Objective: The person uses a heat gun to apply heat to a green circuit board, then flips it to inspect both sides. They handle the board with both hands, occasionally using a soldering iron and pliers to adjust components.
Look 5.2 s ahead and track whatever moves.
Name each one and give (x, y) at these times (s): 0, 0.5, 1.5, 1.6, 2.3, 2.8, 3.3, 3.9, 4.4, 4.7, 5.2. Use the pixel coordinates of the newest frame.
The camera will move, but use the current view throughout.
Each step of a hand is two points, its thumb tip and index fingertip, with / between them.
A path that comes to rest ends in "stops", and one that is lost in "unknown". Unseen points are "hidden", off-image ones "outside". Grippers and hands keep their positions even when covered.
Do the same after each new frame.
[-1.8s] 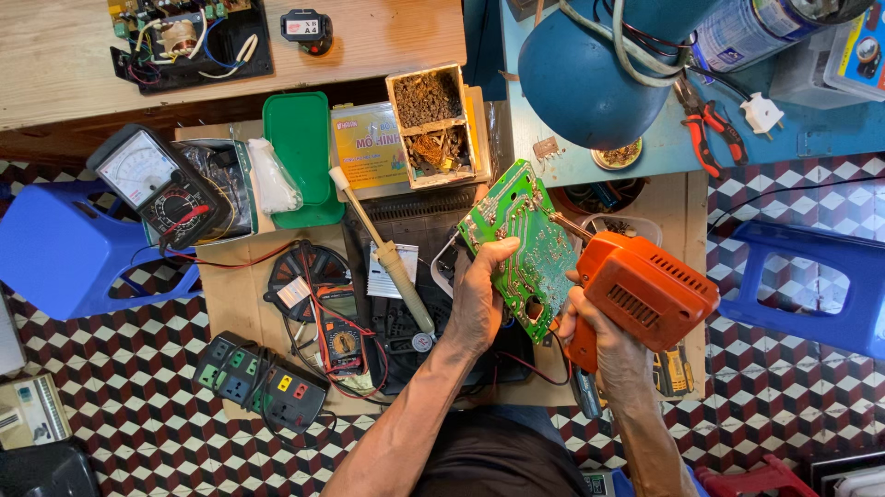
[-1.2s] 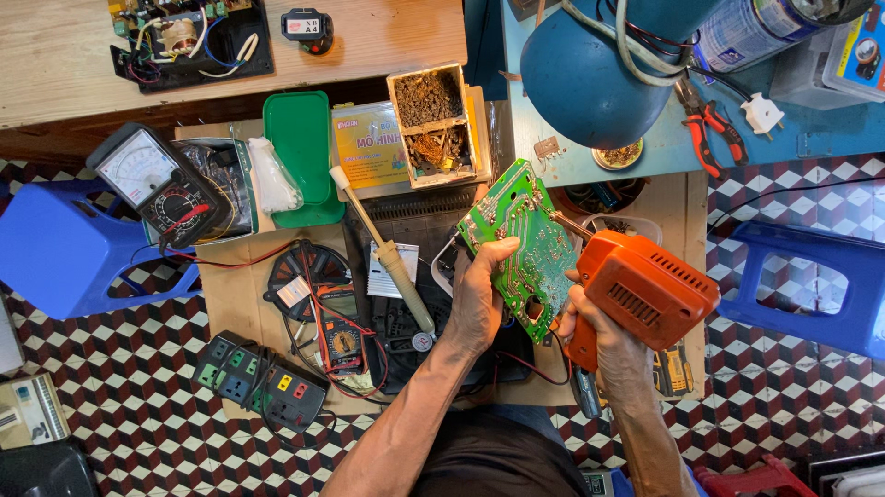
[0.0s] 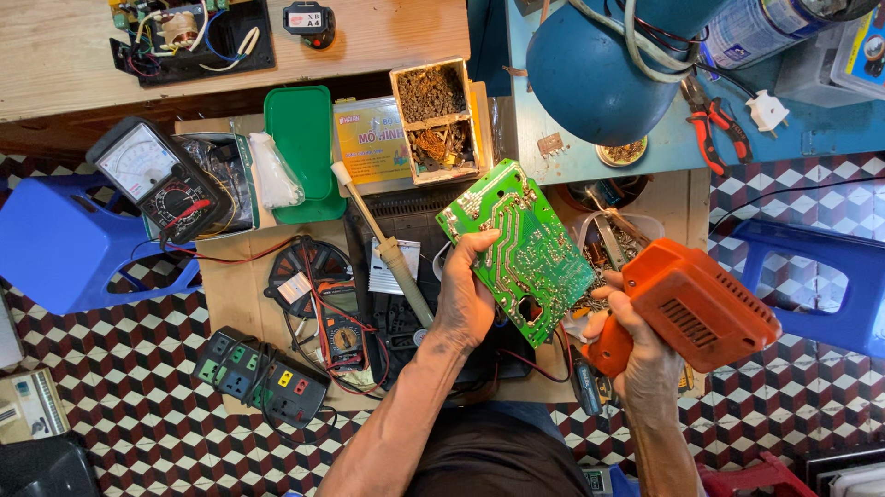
green and yellow circuit board: (519, 250) (520, 261) (506, 262) (502, 257) (489, 269) (476, 324) (558, 280) (576, 241) (565, 231) (565, 228) (570, 233)
orange soldering gun: (687, 306) (715, 313) (639, 263) (632, 260) (645, 250) stops
left hand: (488, 232)/(505, 221) (469, 231)/(503, 211) (478, 250)/(490, 223) (486, 263)/(467, 201) (475, 277)/(449, 203) (463, 352)/(454, 255) (551, 329)/(539, 291) (574, 274)/(564, 241) (562, 262)/(556, 224) (560, 260)/(552, 224) (574, 267)/(562, 232)
right hand: (620, 301)/(618, 282) (648, 300)/(645, 281) (650, 290)/(675, 269) (643, 291)/(672, 267) (633, 286)/(676, 266) (513, 333)/(543, 275) (621, 269)/(612, 250) (616, 201)/(600, 184) (606, 192)/(590, 174) stops

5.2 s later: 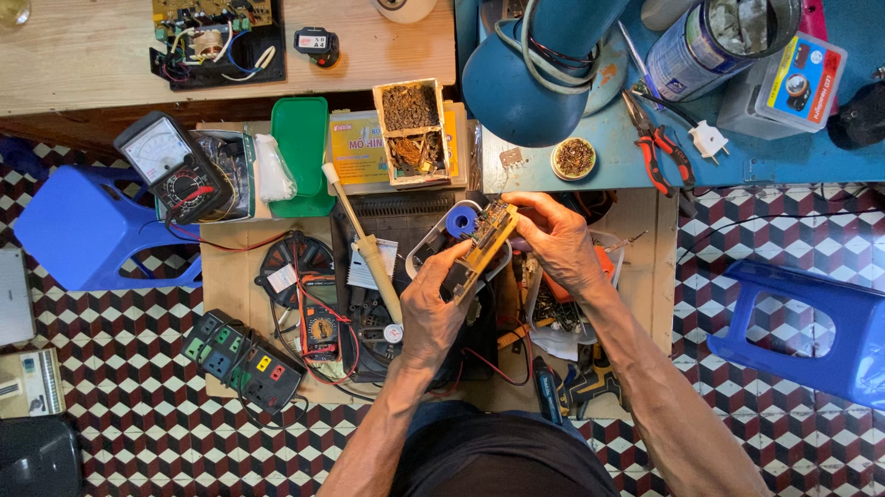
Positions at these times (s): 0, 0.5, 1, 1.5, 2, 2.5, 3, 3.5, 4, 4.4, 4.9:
green and yellow circuit board: (483, 247) (507, 250) (526, 278) (526, 277) (510, 281) (497, 269) (484, 269) (483, 262) (480, 258) stops
left hand: (482, 275)/(470, 244) (532, 291)/(526, 249) (517, 268)/(509, 231) (523, 251)/(519, 219) (509, 248)/(506, 224) (484, 251)/(483, 223) (468, 253)/(467, 229) (457, 262)/(452, 223) (439, 257)/(446, 234) (454, 262)/(459, 238) (459, 276)/(464, 254)
right hand: (513, 218)/(504, 196) (552, 271)/(528, 271) (588, 270)/(562, 254) (581, 276)/(560, 268) (545, 284)/(533, 298) (497, 295)/(505, 267) (483, 299)/(496, 271) (473, 299)/(488, 267) (464, 290)/(486, 252) (454, 296)/(480, 254) (446, 316)/(474, 258)

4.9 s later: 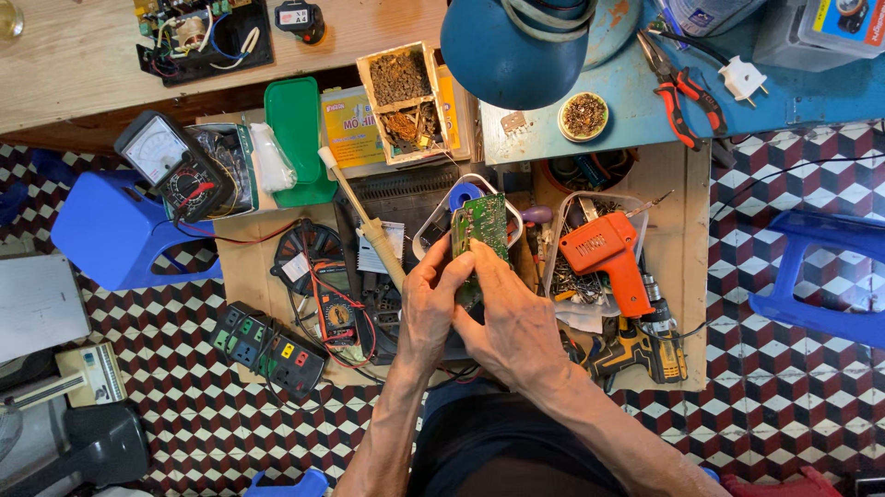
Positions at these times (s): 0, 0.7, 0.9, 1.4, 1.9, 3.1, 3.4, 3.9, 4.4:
green and yellow circuit board: (480, 242) (500, 254) (504, 257) (500, 253) (497, 244) (489, 232) (486, 232) (507, 235) (501, 241)
left hand: (462, 259)/(469, 233) (444, 216)/(469, 196) (445, 212)/(471, 194) (443, 213)/(469, 193) (478, 232)/(491, 195) (495, 252)/(480, 215) (490, 253)/(474, 220) (515, 278)/(491, 238) (507, 284)/(486, 247)
right hand: (451, 303)/(478, 238) (512, 201)/(511, 203) (511, 198)/(511, 203) (509, 196)/(512, 203) (518, 209)/(520, 205) (498, 231)/(501, 214) (500, 232)/(503, 215) (523, 244)/(527, 232) (515, 256)/(519, 241)

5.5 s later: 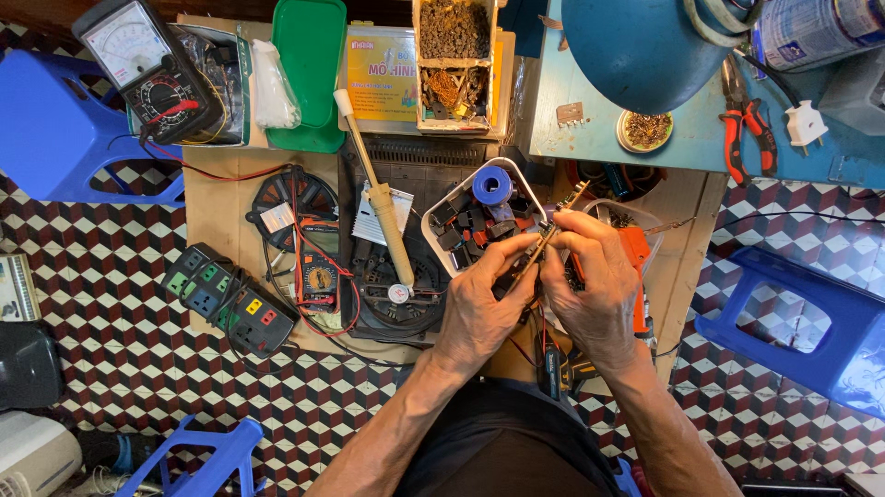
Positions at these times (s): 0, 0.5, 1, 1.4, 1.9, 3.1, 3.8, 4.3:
green and yellow circuit board: (543, 240) (530, 230) (529, 231) (527, 243) (523, 244) (527, 240) (527, 241) (530, 260)
left hand: (537, 271)/(531, 235) (524, 249)/(520, 218) (525, 247)/(524, 217) (524, 247)/(523, 217) (525, 247)/(524, 219) (533, 251)/(533, 219) (538, 250)/(537, 217) (521, 237)/(529, 211)
right hand: (548, 247)/(557, 236) (535, 227)/(547, 216) (534, 227)/(545, 213) (536, 226)/(544, 211) (535, 229)/(543, 215) (544, 231)/(550, 223) (548, 233)/(555, 222) (550, 231)/(557, 215)

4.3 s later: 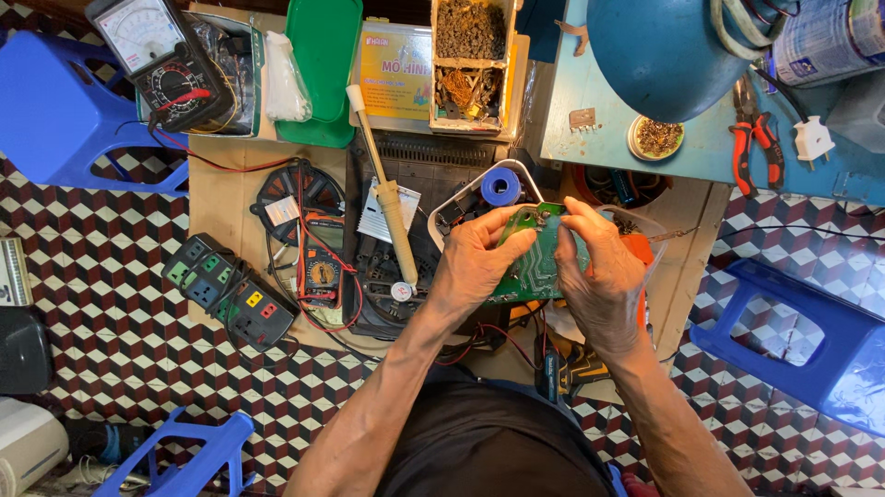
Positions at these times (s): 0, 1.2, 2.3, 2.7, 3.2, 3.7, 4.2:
green and yellow circuit board: (539, 257) (549, 236) (567, 241) (596, 261) (581, 280) (579, 298) (578, 274)
left hand: (532, 234)/(540, 209) (498, 194)/(513, 189) (549, 232)/(555, 203) (563, 294)/(575, 246) (576, 325)/(583, 269) (569, 316)/(567, 266) (545, 332)/(547, 278)
right hand: (561, 230)/(569, 214) (621, 271)/(602, 252) (596, 254)/(580, 242) (659, 257)/(604, 231) (611, 256)/(566, 225) (624, 301)/(565, 272) (602, 280)/(574, 247)

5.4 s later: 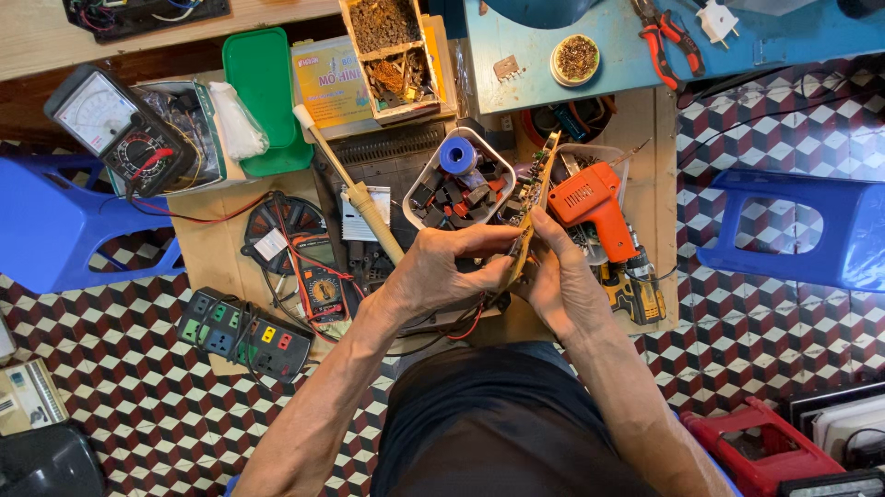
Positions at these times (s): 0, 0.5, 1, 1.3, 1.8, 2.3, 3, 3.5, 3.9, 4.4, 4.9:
green and yellow circuit board: (531, 214) (537, 212) (533, 215) (542, 211) (536, 215) (529, 213) (533, 174) (532, 165) (524, 169) (523, 163) (528, 147)
left hand: (508, 266)/(519, 229) (509, 268)/(500, 209) (512, 277)/(490, 218) (519, 274)/(517, 221) (522, 266)/(509, 224) (522, 255)/(510, 221) (497, 152)/(496, 143) (527, 142)/(507, 110) (520, 140)/(520, 135) (524, 144)/(512, 119) (525, 143)/(511, 118)
right hand: (545, 221)/(524, 215) (554, 214)/(527, 205) (560, 217)/(529, 202) (560, 222)/(527, 208) (548, 220)/(528, 207) (542, 220)/(519, 208) (639, 216)/(671, 196) (536, 157)/(570, 91) (531, 157)/(566, 88) (537, 155)/(571, 89) (538, 151)/(580, 83)

